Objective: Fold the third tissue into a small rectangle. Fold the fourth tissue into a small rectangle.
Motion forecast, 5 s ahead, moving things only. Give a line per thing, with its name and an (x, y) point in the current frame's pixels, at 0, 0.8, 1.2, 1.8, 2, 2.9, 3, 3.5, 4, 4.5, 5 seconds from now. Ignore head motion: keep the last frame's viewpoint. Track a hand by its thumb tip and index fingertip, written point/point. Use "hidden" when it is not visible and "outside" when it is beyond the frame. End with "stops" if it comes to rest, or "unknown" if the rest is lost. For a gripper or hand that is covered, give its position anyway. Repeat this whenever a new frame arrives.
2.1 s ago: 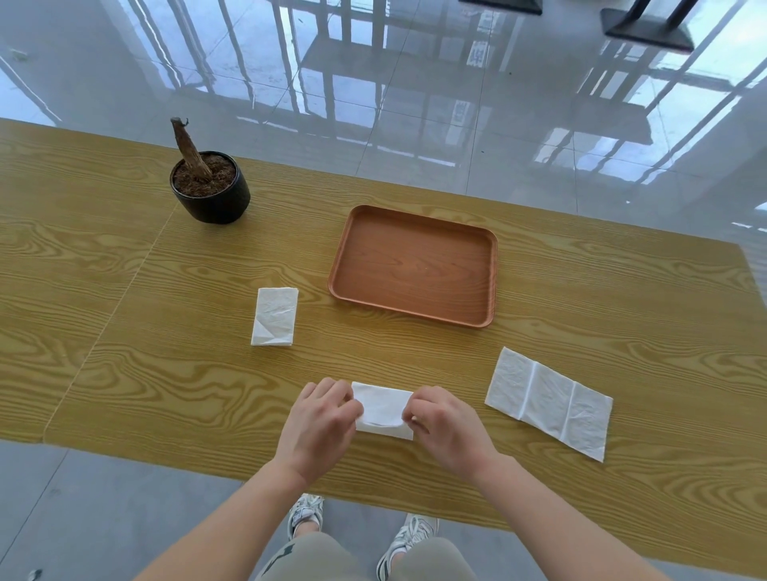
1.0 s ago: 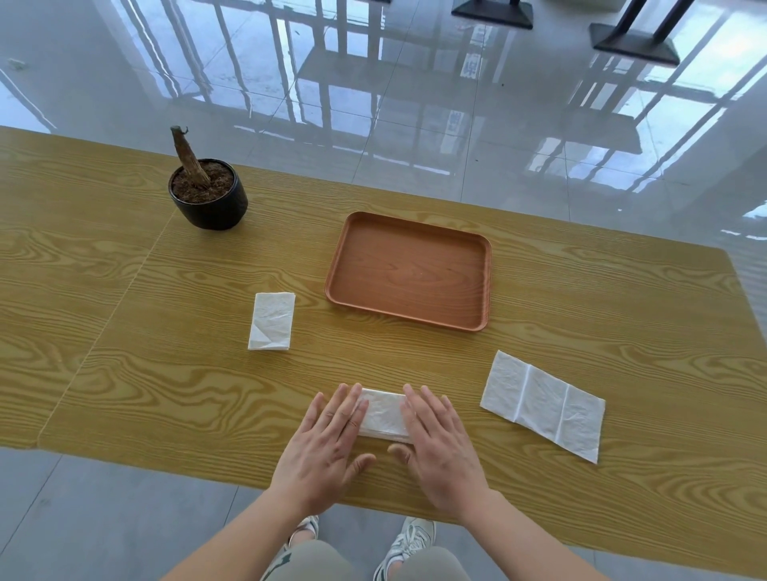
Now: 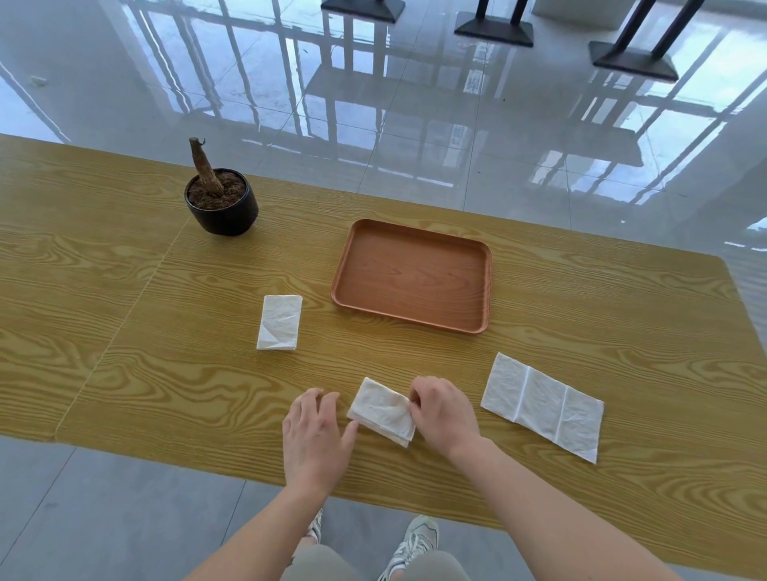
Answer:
white paper tissue: (382, 411) (389, 400) (389, 398) (349, 369) (320, 355) (278, 315) (278, 316) (277, 318) (278, 320) stops
left hand: (354, 420)/(337, 396) (389, 418)/(377, 433) (382, 429)/(373, 428) (341, 401)/(335, 397) (312, 382)/(305, 382) (260, 334)/(256, 331) (260, 334)/(257, 330) (262, 337)/(257, 335) (260, 335)/(260, 330) (253, 337)/(246, 327) (338, 362)/(336, 346)
right hand: (410, 399)/(414, 404) (415, 416)/(413, 418) (409, 419)/(414, 422) (367, 392)/(372, 395) (337, 378)/(343, 381) (286, 338)/(291, 340) (286, 338)/(291, 341) (288, 339)/(293, 342) (294, 336)/(296, 339) (296, 343)/(299, 343) (400, 367)/(399, 366)

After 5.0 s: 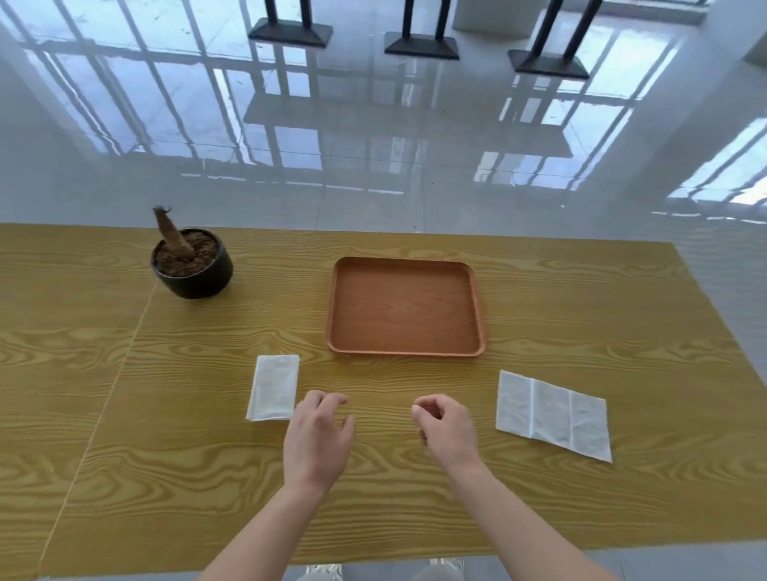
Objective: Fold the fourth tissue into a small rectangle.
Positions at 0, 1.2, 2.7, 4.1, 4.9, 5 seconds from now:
white paper tissue: (552, 414) (470, 432) (416, 436) (393, 440) (391, 437) (398, 442)
left hand: (351, 417)/(345, 400) (424, 461)/(430, 460) (367, 436)/(350, 409) (380, 482)/(380, 448) (388, 494)/(387, 473) (386, 491)/(382, 478)
right hand: (414, 408)/(413, 407) (491, 480)/(481, 450) (475, 418)/(479, 399) (431, 422)/(421, 418) (433, 482)/(420, 445) (431, 493)/(420, 456)

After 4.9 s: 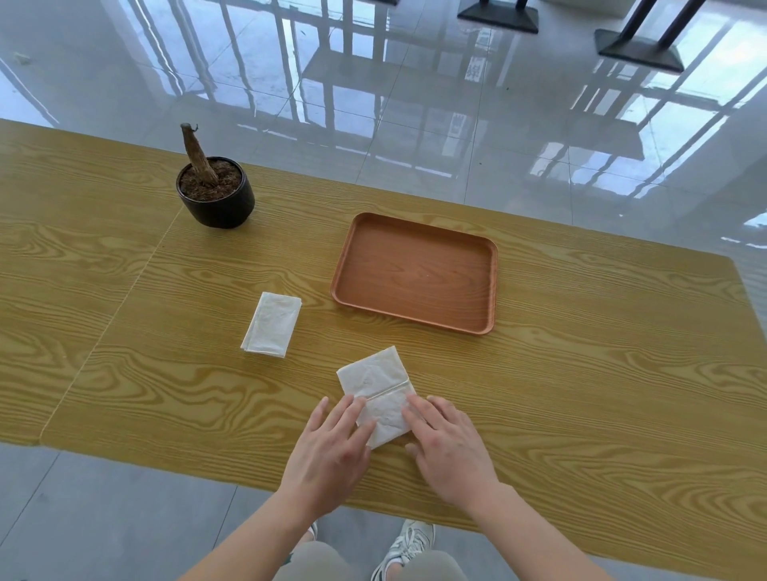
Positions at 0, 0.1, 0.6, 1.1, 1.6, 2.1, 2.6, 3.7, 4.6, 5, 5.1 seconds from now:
white paper tissue: (378, 394) (383, 401) (384, 405) (385, 404) (384, 406) (383, 422) (385, 423) (390, 408) (317, 363) (280, 328) (276, 322)
left hand: (362, 446)/(365, 427) (360, 442)/(359, 430) (363, 384)/(355, 367) (365, 380)/(355, 353) (362, 374)/(361, 373) (342, 437)/(343, 439) (351, 454)/(359, 448) (381, 429)/(376, 447) (298, 391)/(296, 395) (255, 349)/(255, 351) (251, 343)/(250, 344)
right hand: (408, 445)/(403, 407) (404, 454)/(402, 418) (413, 369)/(417, 366) (415, 368)/(414, 368) (415, 383)/(418, 382) (416, 431)/(417, 430) (409, 399)/(402, 391) (414, 425)/(419, 431) (333, 389)/(342, 392) (290, 356)/(300, 360) (285, 349)/(294, 355)

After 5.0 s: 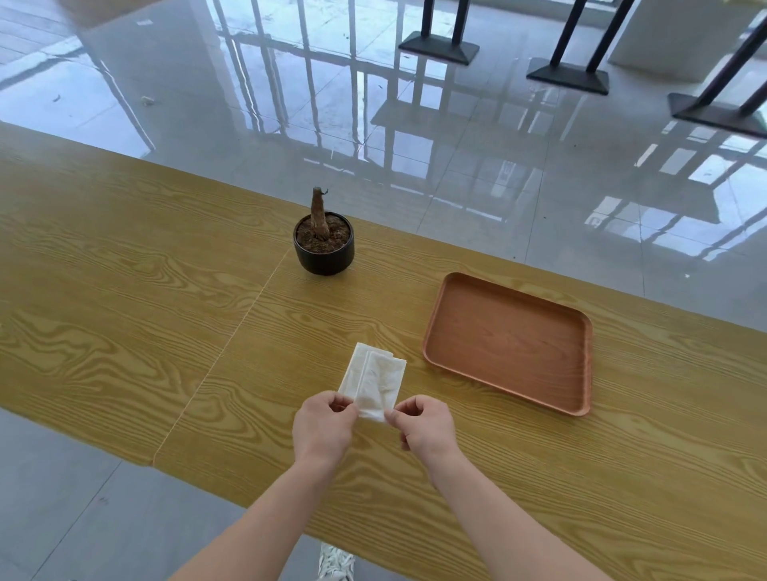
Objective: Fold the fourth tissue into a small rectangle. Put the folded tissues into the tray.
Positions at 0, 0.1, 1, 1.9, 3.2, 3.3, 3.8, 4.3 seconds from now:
white paper tissue: (379, 385) (373, 377) (366, 374) (363, 380) (367, 387) (368, 387) (384, 376) (438, 364)
stack of folded white tissues: hidden hidden hidden (363, 382) (367, 390) (368, 389) (384, 377) (437, 365)
left hand: (354, 403)/(355, 406) (350, 395)/(350, 397) (343, 386)/(335, 385) (350, 400)/(356, 410) (345, 397)/(341, 391) (344, 397)/(342, 390) (361, 382)/(363, 373) (413, 363)/(418, 360)
right hand: (385, 413)/(393, 419) (379, 405)/(387, 412) (376, 395)/(382, 401) (386, 364)/(395, 368) (388, 398)/(398, 399) (387, 399)/(398, 400) (408, 395)/(414, 395) (459, 385)/(464, 387)

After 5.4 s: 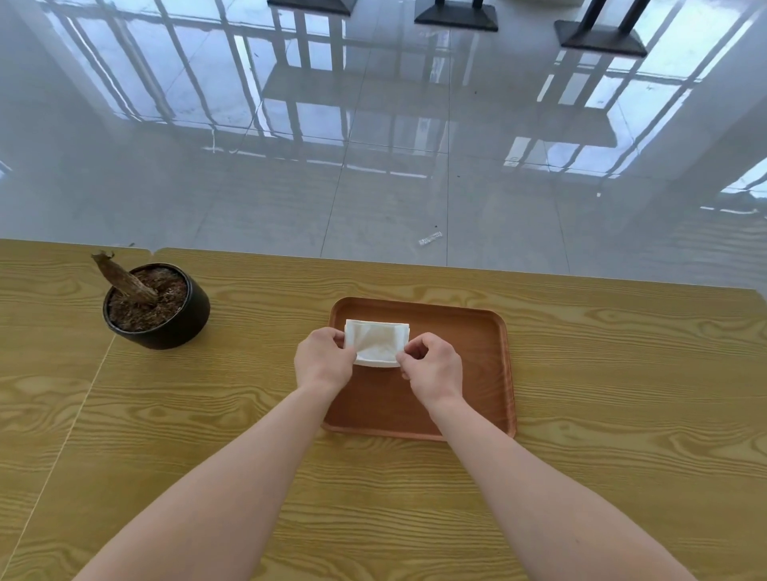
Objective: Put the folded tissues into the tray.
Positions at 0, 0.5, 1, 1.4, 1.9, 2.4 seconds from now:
white paper tissue: (376, 343) (375, 343) (376, 338) (374, 323) stops
stack of folded white tissues: (376, 345) (375, 345) (376, 341) (374, 325) stops
left hand: (349, 344)/(348, 340) (347, 368)/(345, 348) (341, 357)/(340, 358) (340, 342)/(341, 345) (337, 337)/(341, 341) (336, 344)/(335, 343)
right hand: (402, 355)/(404, 356) (392, 375)/(406, 357) (397, 360)/(405, 357) (398, 342)/(405, 341) stops

